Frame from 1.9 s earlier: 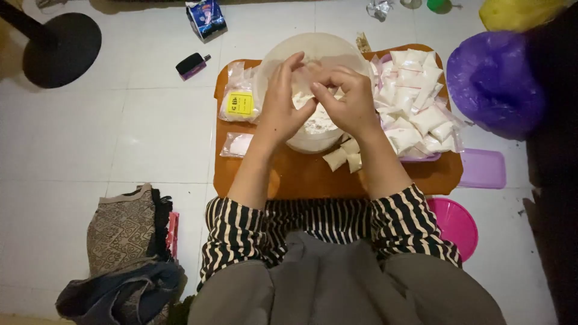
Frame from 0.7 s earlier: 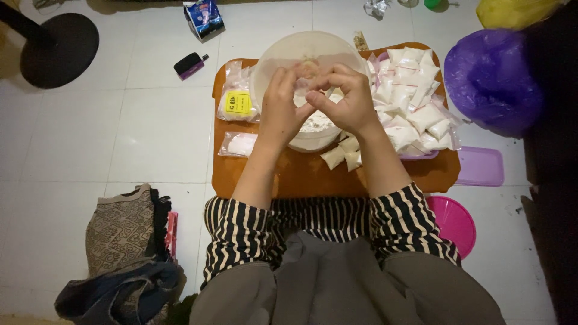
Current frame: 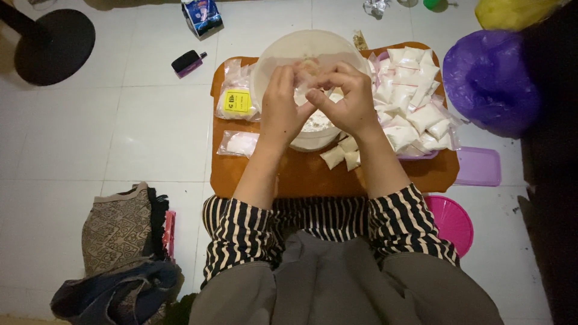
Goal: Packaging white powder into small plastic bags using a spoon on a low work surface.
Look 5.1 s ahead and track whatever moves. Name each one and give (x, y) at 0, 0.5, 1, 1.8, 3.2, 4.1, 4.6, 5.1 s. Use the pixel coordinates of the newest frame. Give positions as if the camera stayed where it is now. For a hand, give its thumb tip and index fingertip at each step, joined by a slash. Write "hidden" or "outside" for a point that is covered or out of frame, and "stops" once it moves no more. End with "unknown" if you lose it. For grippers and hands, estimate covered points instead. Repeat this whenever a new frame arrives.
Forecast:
small clear plastic bag: (303, 84) (306, 83) (305, 81) (307, 81) (279, 72) (296, 75) (302, 80) (296, 77)
long metal spoon: hidden hidden hidden hidden (329, 98) (361, 54) (359, 37) (323, 74)
left hand: (324, 92)/(299, 85) (323, 94)/(307, 73) (319, 94)/(310, 66) (320, 89)/(312, 68) (293, 71)/(281, 71) (312, 79)/(287, 80) (316, 86)/(296, 83) (311, 76)/(298, 71)
right hand: (305, 90)/(312, 87) (313, 92)/(319, 93) (311, 84)/(316, 94) (321, 76)/(309, 79) (329, 104)/(328, 96) (390, 39)/(392, 32) (386, 13)/(390, 19) (339, 70)/(343, 83)

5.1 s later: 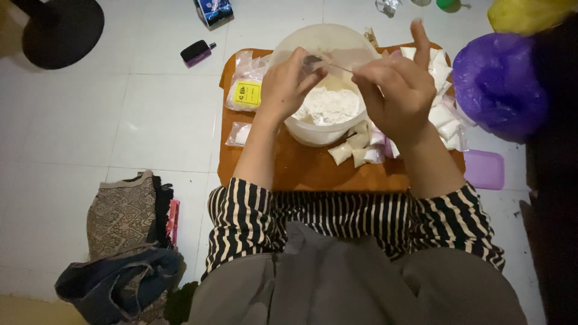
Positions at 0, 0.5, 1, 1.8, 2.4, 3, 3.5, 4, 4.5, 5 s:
small clear plastic bag: (311, 70) (304, 61) (305, 62) (317, 69) (310, 67) (307, 62) (304, 61) (301, 65) (279, 73) (275, 106)
long metal spoon: (341, 68) (357, 52) (333, 74) (389, 35) (344, 58) (350, 56) (343, 75) (344, 81) (337, 86) (335, 110)
translucent plastic bowl of white powder: (326, 83) (326, 83) (326, 83) (326, 83) (326, 83) (326, 83) (326, 83) (326, 83) (323, 93) (321, 118)
left hand: (326, 70)/(312, 65) (316, 58)/(304, 56) (320, 61)/(305, 62) (328, 77)/(304, 73) (322, 65)/(308, 63) (318, 60)/(304, 61) (319, 63)/(303, 62) (314, 65)/(301, 68) (293, 65)/(289, 72) (290, 100)/(283, 107)
right hand: (357, 64)/(360, 77) (372, 39)/(369, 41) (336, 65)/(339, 70) (434, 11)/(432, 17) (361, 51)/(362, 54) (363, 41)/(361, 42) (355, 57)/(352, 58) (358, 64)/(354, 66) (352, 65)/(350, 71) (351, 93)/(346, 95)

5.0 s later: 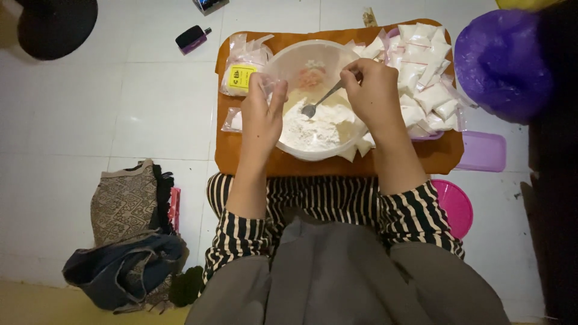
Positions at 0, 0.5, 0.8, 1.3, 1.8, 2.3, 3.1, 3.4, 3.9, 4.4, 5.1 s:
small clear plastic bag: (268, 87) (290, 61) (290, 63) (290, 62) (305, 70) (306, 75) (284, 61) (285, 63) (289, 63) (291, 64) (307, 71)
long metal spoon: (331, 91) (332, 69) (324, 81) (329, 73) (383, 27) (366, 34) (361, 50) (331, 81) (337, 76) (351, 56) (386, 25)
left hand: (282, 80)/(276, 89) (308, 64)/(297, 60) (306, 66)/(298, 62) (309, 70)/(298, 68) (318, 79)/(299, 80) (319, 84)/(307, 74) (299, 65)/(294, 58) (303, 64)/(295, 60) (306, 65)/(292, 65) (309, 67)/(290, 69) (318, 79)/(295, 80)
right hand: (347, 73)/(342, 76) (341, 53)/(341, 56) (331, 62)/(332, 66) (351, 49)/(345, 52) outside outside (389, 28)/(384, 34) (331, 67)/(336, 69) (352, 60)/(348, 65) (390, 36)/(383, 33) outside

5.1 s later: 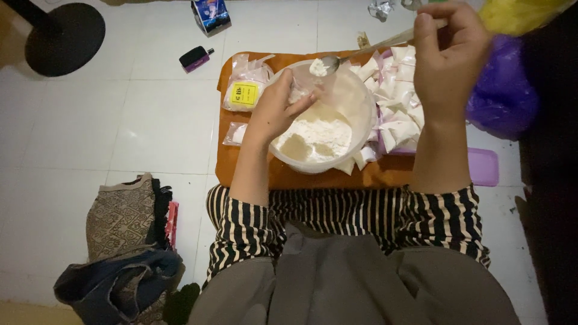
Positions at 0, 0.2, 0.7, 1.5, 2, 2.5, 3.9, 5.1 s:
long metal spoon: (377, 45) (356, 59) (336, 79) (327, 88) (365, 64) (330, 93) (372, 60) (343, 74)
left hand: (316, 94)/(294, 95) (316, 94)/(299, 93) (313, 89)/(293, 92) (311, 89)/(300, 86) (310, 87)/(296, 88) (311, 87)/(298, 88) (316, 97)/(297, 96) (313, 90)/(302, 85)
right hand: (425, 14)/(420, 15) (389, 32)/(385, 29) (360, 79)/(364, 81) (350, 83)/(348, 94) (410, 57)/(410, 58) (336, 76)/(339, 79) (418, 35)/(416, 32) (378, 75)/(383, 80)

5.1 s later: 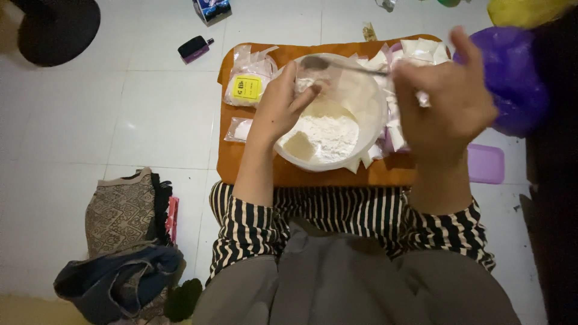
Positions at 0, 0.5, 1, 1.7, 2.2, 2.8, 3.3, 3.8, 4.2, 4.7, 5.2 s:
long metal spoon: (357, 70) (351, 95) (333, 117) (368, 76) (389, 55) (335, 83) (367, 63) (342, 80) (332, 99) (358, 70) (382, 46)
left hand: (320, 84)/(309, 79) (320, 85)/(302, 83) (320, 84)/(303, 83) (320, 84)/(302, 86) (324, 93)/(305, 91) (323, 89)/(306, 89) (319, 82)/(301, 86) (320, 81)/(308, 78) (320, 80)/(304, 82) (319, 82)/(301, 84) (321, 88)/(301, 87)
right hand: (396, 71)/(399, 76) (364, 75)/(366, 71) (339, 105)/(341, 103) (405, 56)/(400, 54) (452, 26)/(452, 23) (351, 76)/(356, 80) (411, 68)/(419, 79) (349, 64)/(354, 69) (336, 80)/(344, 92) (389, 47)/(385, 51) (435, 18)/(434, 18)

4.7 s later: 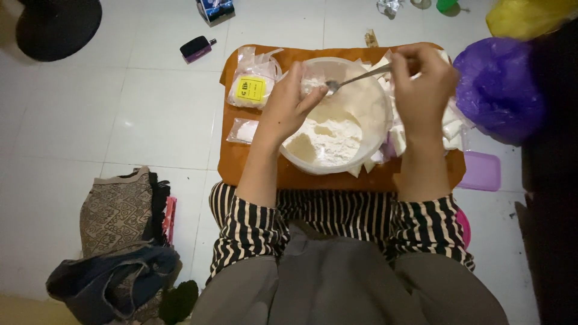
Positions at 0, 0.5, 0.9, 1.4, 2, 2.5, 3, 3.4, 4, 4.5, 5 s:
long metal spoon: (364, 75) (391, 52) (343, 84) (369, 71) (333, 112) (354, 93) (403, 49) (358, 69) (395, 61) (344, 112) hidden
left hand: (325, 86)/(307, 88) (327, 91)/(308, 90) (328, 92)/(310, 89) (325, 86)/(308, 87) (327, 87)/(314, 83) (327, 87)/(308, 87) (329, 90)/(309, 90) (328, 91)/(311, 89) (326, 84)/(311, 83) (327, 86)/(310, 86) (333, 100)/(312, 83)
right hand: (396, 53)/(392, 57) (444, 27)/(443, 27) (358, 75)/(362, 84) (411, 73)/(415, 81) (341, 102)/(345, 110) (378, 80)/(372, 79) (462, 26)/(458, 25) (385, 51)/(389, 54) (435, 65)/(445, 66) (358, 100)/(354, 112) (328, 86)/(333, 73)

